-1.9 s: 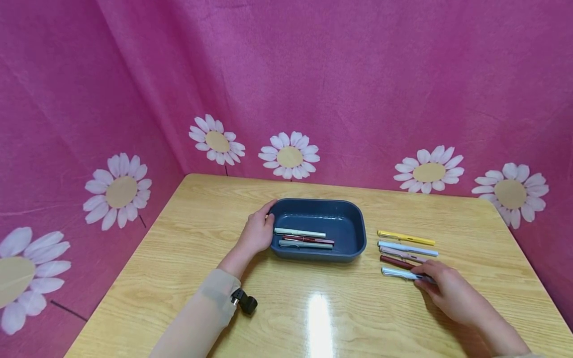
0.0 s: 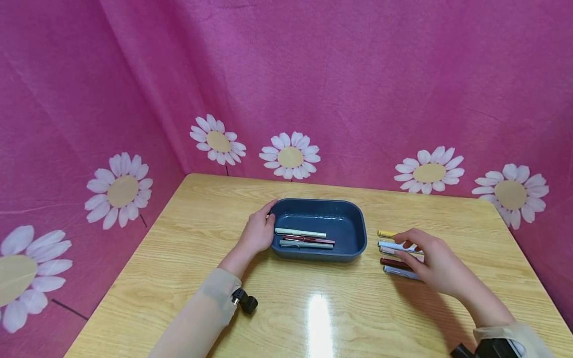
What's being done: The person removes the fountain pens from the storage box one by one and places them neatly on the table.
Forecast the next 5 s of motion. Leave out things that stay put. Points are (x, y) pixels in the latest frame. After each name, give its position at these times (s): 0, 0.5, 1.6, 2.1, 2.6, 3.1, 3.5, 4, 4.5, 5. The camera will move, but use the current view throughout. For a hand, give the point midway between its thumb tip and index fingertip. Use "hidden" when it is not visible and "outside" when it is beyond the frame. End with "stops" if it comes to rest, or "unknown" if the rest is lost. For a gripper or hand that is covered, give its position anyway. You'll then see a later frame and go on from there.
right hand: (393, 246) (372, 233) (337, 220) (325, 220) (315, 218) (307, 221) (302, 224) (303, 226) (305, 223) (305, 221)

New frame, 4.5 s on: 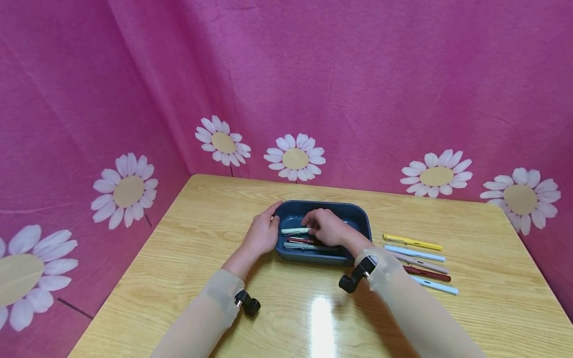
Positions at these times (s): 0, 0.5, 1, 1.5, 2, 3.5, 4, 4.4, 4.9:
pale mint green fountain pen: (305, 230) (309, 226) (318, 224) (334, 226) (347, 233) (420, 269) (431, 283) (432, 292) (430, 297)
right hand: (310, 226) (310, 223) (320, 223) (333, 225) (346, 231) (405, 266) (418, 278) (418, 286) (418, 289)

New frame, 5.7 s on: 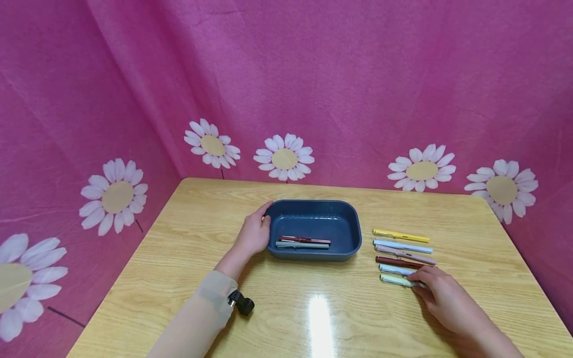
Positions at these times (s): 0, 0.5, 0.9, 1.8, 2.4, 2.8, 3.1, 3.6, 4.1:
right hand: (408, 280) (400, 265) (380, 240) (345, 224) (325, 222) (314, 224) (309, 228) (304, 231) (305, 233)

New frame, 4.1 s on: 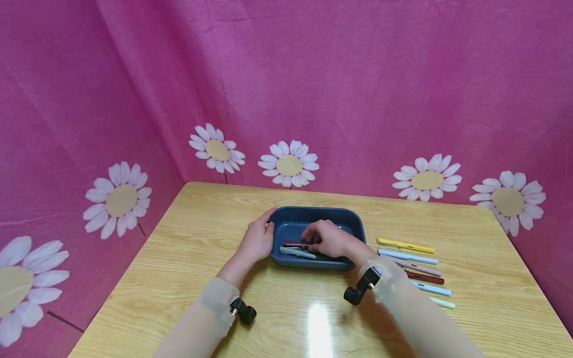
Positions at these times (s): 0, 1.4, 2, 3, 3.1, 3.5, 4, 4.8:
glossy red fountain pen: (305, 245) (316, 232) (332, 235) (373, 255) (379, 260) (395, 271) (412, 284) (418, 306)
right hand: (308, 240) (316, 230) (332, 234) (369, 254) (372, 258) (387, 268) (402, 279) (410, 298)

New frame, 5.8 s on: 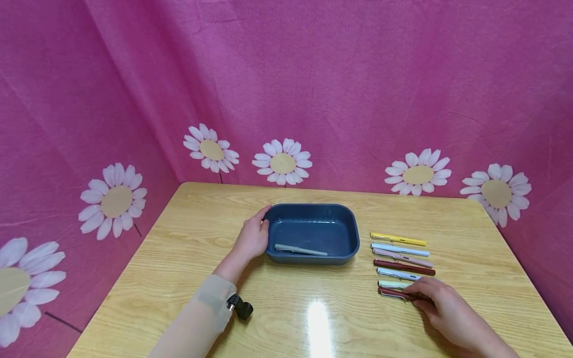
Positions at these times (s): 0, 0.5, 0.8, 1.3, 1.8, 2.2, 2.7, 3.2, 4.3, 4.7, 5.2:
gray-green fountain pen: (301, 251) (301, 251) (301, 251) (301, 251) (301, 251) (301, 251) (301, 251) (301, 251) (301, 249) (302, 240) (305, 232)
right hand: (406, 292) (394, 276) (373, 258) (346, 239) (328, 232) (316, 232) (311, 233) (306, 237) (306, 243) (309, 236) (313, 230)

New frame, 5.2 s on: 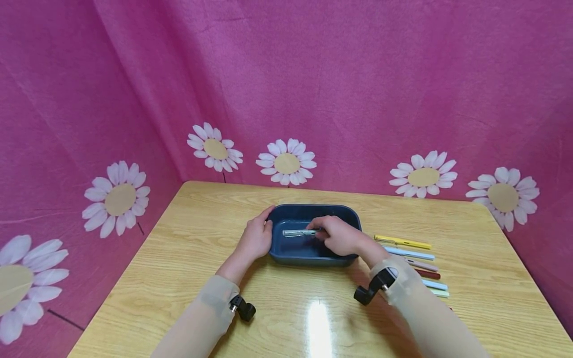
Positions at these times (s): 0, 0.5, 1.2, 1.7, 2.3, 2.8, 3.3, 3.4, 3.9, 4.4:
gray-green fountain pen: (309, 233) (320, 231) (349, 242) (377, 254) (401, 276) (411, 294) (416, 309) (417, 311) (421, 315) (421, 315)
right hand: (317, 231) (326, 230) (355, 242) (380, 256) (402, 276) (411, 292) (414, 308) (415, 311) (419, 314) (419, 313)

